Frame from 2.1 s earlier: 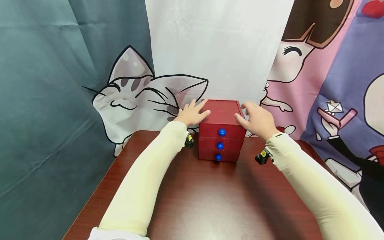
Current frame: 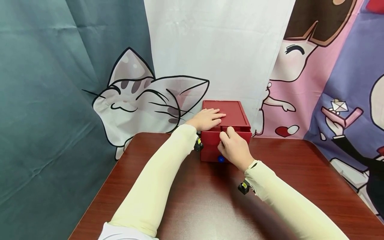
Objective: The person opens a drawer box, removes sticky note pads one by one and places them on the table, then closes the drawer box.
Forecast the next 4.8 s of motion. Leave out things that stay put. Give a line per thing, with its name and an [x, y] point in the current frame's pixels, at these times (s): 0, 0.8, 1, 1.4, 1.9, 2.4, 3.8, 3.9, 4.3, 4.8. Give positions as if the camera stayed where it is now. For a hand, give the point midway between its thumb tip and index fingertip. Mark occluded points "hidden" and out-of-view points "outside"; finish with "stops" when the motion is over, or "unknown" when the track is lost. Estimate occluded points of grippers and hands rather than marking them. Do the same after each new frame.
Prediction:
red top drawer with blue knob: [217, 138] [217, 141] [217, 142] [217, 143] [218, 144] [218, 145] [226, 148] stops
right hand: [223, 141] [223, 147] [224, 148] [225, 149] [226, 150] [226, 152] [229, 148] [231, 142] [231, 143] [231, 146]

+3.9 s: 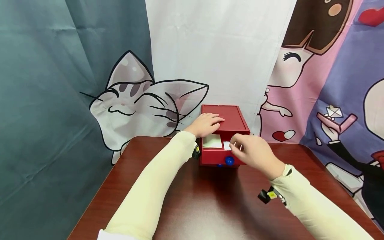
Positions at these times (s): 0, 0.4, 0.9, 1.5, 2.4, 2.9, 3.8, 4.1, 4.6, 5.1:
pale lavender sticky note pad: [228, 145] [228, 145] [232, 147] [231, 143] [242, 130] [257, 117] [258, 139] [257, 148] hidden hidden
right hand: [231, 146] [230, 147] [230, 150] [230, 145] [239, 130] [256, 120] [258, 140] [256, 148] [257, 159] [246, 162]

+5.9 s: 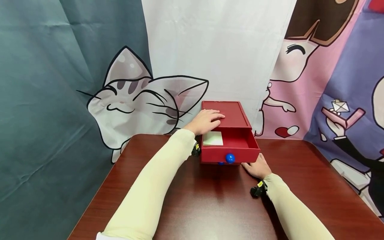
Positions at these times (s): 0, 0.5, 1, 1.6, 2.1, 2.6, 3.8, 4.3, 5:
pale yellow-green sticky note pad: [212, 139] [212, 139] [212, 139] [212, 139] [212, 140] [212, 141] [219, 139] [234, 128] [265, 121]
right hand: [244, 158] [247, 154] [255, 137] [222, 134] [213, 142] [214, 143] [219, 143] [232, 129] [263, 120]

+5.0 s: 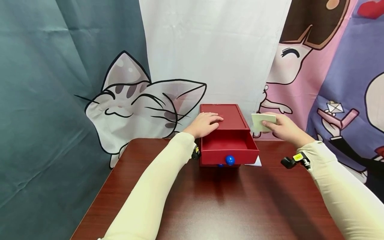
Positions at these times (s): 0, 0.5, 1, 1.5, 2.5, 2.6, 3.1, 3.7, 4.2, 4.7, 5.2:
pale yellow-green sticky note pad: [263, 123] [271, 132] [270, 146] [268, 159] [267, 160] [266, 160] [267, 160] [276, 161] stops
right hand: [261, 122] [270, 132] [271, 147] [269, 160] [265, 162] [265, 162] [265, 161] [267, 158] [284, 155] [274, 152] [268, 143]

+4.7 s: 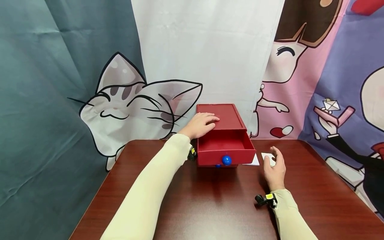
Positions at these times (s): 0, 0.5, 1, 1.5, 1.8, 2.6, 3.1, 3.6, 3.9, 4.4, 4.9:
red top drawer with blue knob: [226, 151] [226, 151] [226, 151] [225, 151] [225, 148] [225, 149] [224, 150] [223, 149] [223, 148] [222, 147] [217, 143]
right hand: [271, 151] [264, 142] [227, 163] [220, 165] [220, 164] [223, 163] [224, 163] [223, 161] [225, 161] [223, 157] [220, 149]

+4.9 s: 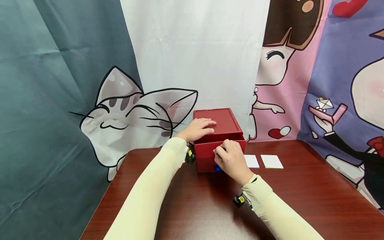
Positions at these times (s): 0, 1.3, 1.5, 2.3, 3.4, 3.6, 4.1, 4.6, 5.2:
red middle drawer with blue knob: [210, 159] [210, 159] [210, 159] [210, 159] [214, 155] [214, 157] [215, 161] [217, 165] [218, 167]
left hand: [215, 127] [215, 127] [216, 129] [222, 130] stops
right hand: [217, 153] [214, 143] [214, 144] [214, 153] [214, 159] [215, 162] [216, 168] [217, 173] [218, 176]

